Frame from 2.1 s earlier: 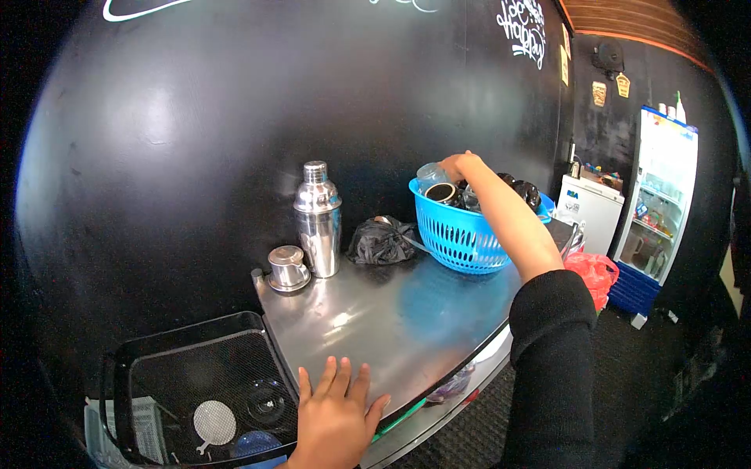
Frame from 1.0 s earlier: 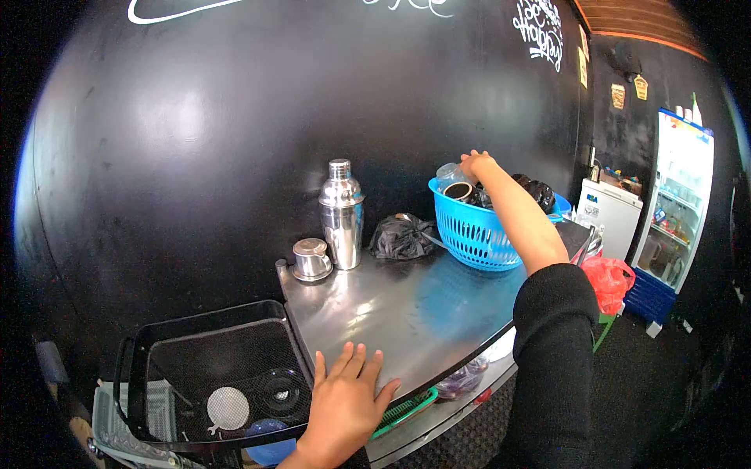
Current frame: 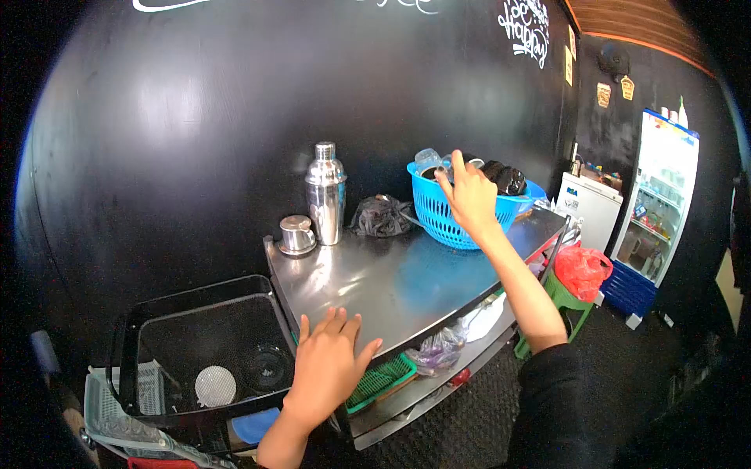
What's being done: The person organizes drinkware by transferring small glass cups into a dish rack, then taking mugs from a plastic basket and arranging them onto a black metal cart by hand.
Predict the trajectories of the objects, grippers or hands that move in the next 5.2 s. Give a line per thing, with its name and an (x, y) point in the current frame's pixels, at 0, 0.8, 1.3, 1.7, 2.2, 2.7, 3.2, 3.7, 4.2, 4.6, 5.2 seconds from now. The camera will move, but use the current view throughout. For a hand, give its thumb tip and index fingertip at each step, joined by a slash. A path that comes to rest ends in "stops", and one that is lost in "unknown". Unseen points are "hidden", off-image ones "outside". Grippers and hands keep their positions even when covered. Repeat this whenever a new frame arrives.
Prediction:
blue plastic basket: (460, 211) (461, 217) (467, 231) (456, 231) (420, 254) (379, 269) (387, 260) (372, 255) stops
small clear glass cup: (457, 180) (444, 173) (481, 196) (530, 212) (538, 282) (482, 333) (256, 353) (211, 441) (159, 450) (104, 419) (103, 424)
left hand: (378, 344)/(355, 319) (362, 338)/(353, 322) (443, 250)/(438, 188) (444, 230)/(442, 202) (387, 256)/(376, 232) (315, 275)/(301, 249) (257, 272)/(262, 227) (211, 453)/(188, 415) outside/(151, 437) (112, 421)/(100, 410) (97, 413)/(95, 407)
right hand: (436, 174)/(456, 161) (433, 174)/(456, 156) (455, 191)/(479, 174) (499, 205)/(519, 190) (527, 290)/(521, 232) (446, 357)/(469, 261) (236, 354)/(255, 302) (214, 461)/(206, 429) (163, 460)/(136, 422) (143, 430)/(130, 410) (146, 430)/(134, 411)

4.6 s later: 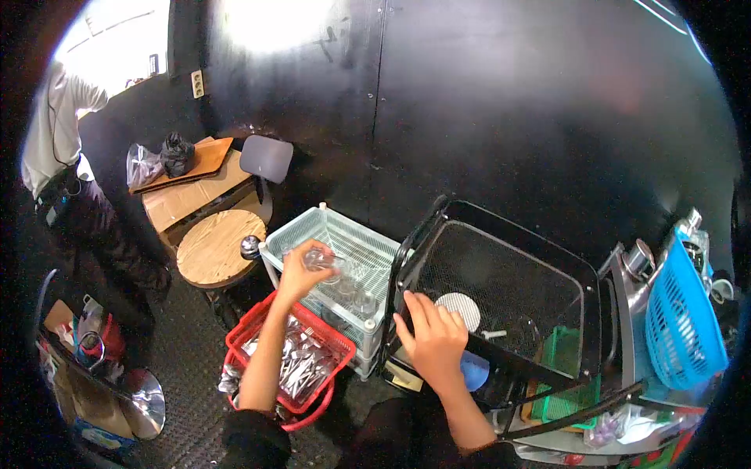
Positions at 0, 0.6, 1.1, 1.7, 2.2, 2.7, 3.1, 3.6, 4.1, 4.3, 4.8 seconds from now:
small clear glass cup: (317, 259) (286, 245) (287, 245) hidden hidden hidden hidden hidden (292, 262) stops
small clear glass cup: (707, 295) (707, 295) (707, 295) (707, 295) (707, 295) (701, 297) (703, 293) hidden (405, 331) (331, 264) (367, 268)
left hand: (335, 271)/(329, 253) (292, 240)/(294, 234) (294, 239)/(293, 235) (501, 246)/(508, 228) (686, 337)/(713, 298) (657, 338)/(681, 291) (639, 333)/(662, 291) (595, 346)/(605, 318) (416, 322)/(417, 322) (349, 266)/(347, 262) (374, 285)/(372, 268)
right hand: (398, 317)/(410, 293) (398, 317)/(408, 295) (398, 318)/(408, 295) (516, 383)/(536, 353) (713, 294)/(713, 274) (693, 306)/(690, 298) (692, 308)/(692, 290) (718, 307)/(722, 305) (418, 362)/(429, 346) (407, 336)/(421, 307) (401, 352)/(412, 323)

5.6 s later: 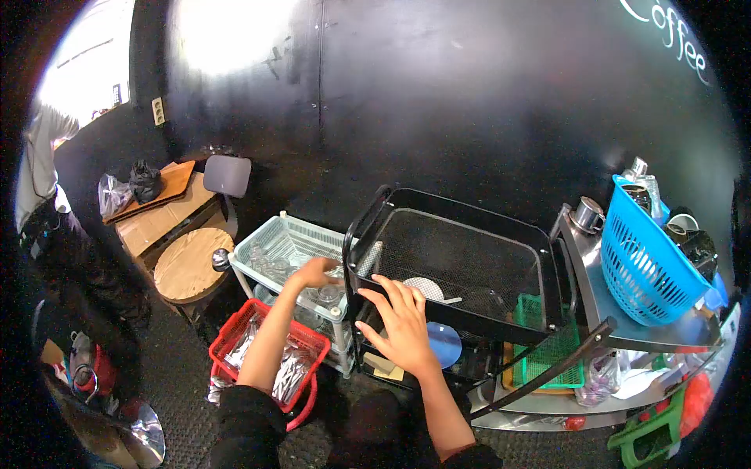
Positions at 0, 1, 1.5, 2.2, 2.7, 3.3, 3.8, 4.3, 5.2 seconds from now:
small clear glass cup: (642, 214) (642, 214) (642, 214) (662, 233) (696, 202) (467, 323) (310, 239) (321, 271) (327, 269)
left hand: (340, 284)/(338, 268) (613, 335)/(634, 330) (607, 334)/(610, 342) (612, 335)/(608, 342) (607, 343)/(609, 346) (450, 337)/(464, 296) (317, 244)/(303, 224) (326, 282)/(323, 268) (332, 280)/(330, 262)
right hand: (359, 323)/(363, 291) (655, 275)/(660, 253) (707, 293)/(694, 297) (674, 264)/(651, 229) (697, 223)/(706, 185) (436, 337)/(467, 296) (375, 304)/(371, 276) (378, 304)/(374, 278) (382, 303)/(375, 276)

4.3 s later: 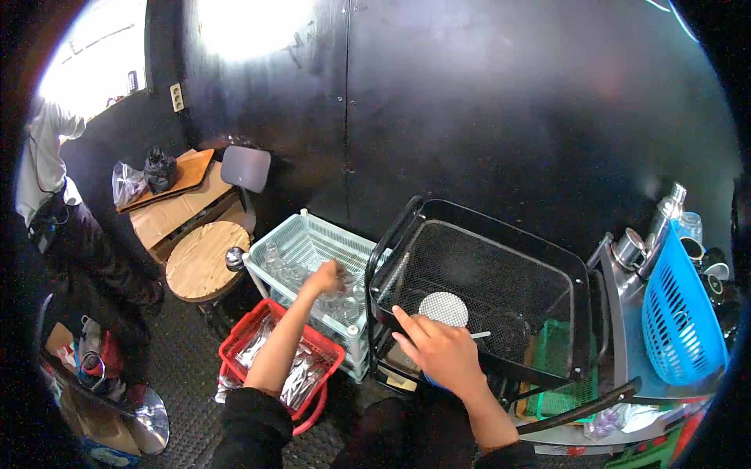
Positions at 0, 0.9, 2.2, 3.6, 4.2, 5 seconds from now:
clear glass mug with handle: (690, 226) (690, 226) (690, 226) (690, 226) (683, 225) (719, 220)
left hand: (345, 291)/(343, 276) (351, 290)/(351, 269) (487, 332)/(483, 262) (640, 380)/(681, 344) (638, 381)/(681, 354) (632, 389)/(660, 354)
right hand: (400, 338)/(398, 311) (405, 338)/(399, 310) (529, 395)/(540, 369) unknown

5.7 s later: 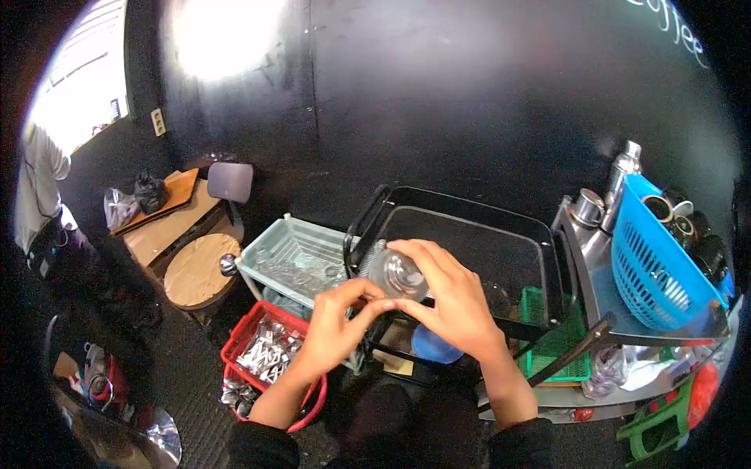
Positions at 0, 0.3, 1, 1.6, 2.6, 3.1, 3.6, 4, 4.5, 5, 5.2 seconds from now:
clear glass mug with handle: (397, 273) (329, 243) (316, 251) (320, 264) hidden hidden hidden hidden hidden hidden hidden
black cup with white interior: (678, 205) (678, 205) (678, 205) (678, 205) (678, 205) (678, 205) (677, 207) (683, 183) (659, 231) (519, 282) (518, 290)
left hand: (390, 303)/(380, 301) (306, 255)/(308, 263) (313, 244)/(310, 252) (310, 269)/(306, 267) (573, 246)/(575, 172) (659, 270)/(667, 228) (658, 269)/(662, 233) (659, 270)/(659, 231) (569, 220)/(567, 205) (487, 278)/(494, 264) (484, 292)/(499, 272)
right hand: (397, 300)/(397, 245) (360, 282)/(366, 228) (369, 295)/(368, 276) (367, 298)/(367, 276) (632, 326)/(651, 301) (710, 231)/(708, 232) (664, 199)/(667, 185) (670, 177)/(679, 163) (637, 257)/(669, 207) (502, 302)/(522, 261) (506, 311)/(524, 273)

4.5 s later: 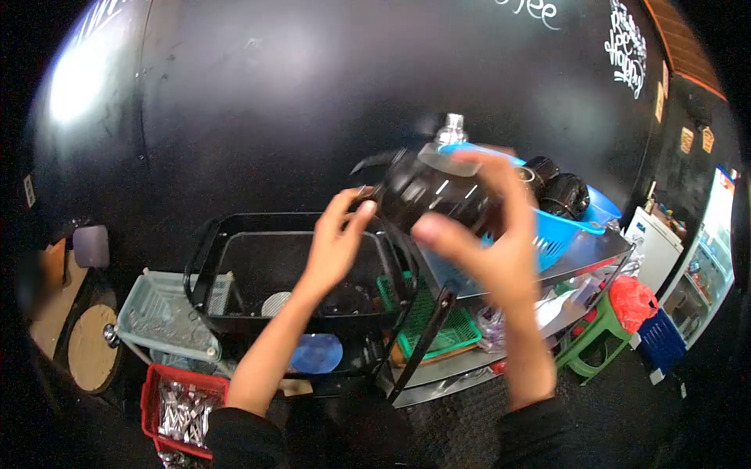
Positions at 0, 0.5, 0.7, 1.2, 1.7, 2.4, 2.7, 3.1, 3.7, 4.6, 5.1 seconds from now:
black cup with white interior: (432, 193) (345, 279) (351, 286) (354, 270) (358, 231) stops
glossy black mug: (541, 170) (541, 170) (541, 170) (541, 170) (541, 170) (541, 170) (541, 170) (538, 166) (533, 147) (336, 284) (302, 252)
left hand: (370, 208)/(370, 194) (315, 283)/(321, 268) (321, 297)/(330, 274) (331, 281)/(331, 260) (344, 248)/(336, 234) (481, 219)/(490, 151) (495, 232)/(495, 191) (497, 232)/(495, 191) (497, 230)/(493, 191) (296, 290)/(294, 284) (296, 259)/(274, 267)
right hand: (417, 227)/(460, 164) (334, 302)/(342, 258) (345, 309)/(351, 268) (363, 300)/(368, 295) (364, 312)/(373, 316) (578, 187)/(592, 179) (537, 171)/(534, 161) (537, 180)/(520, 159) (540, 152)/(531, 125) (381, 318)/(330, 288) (333, 252)/(320, 225)

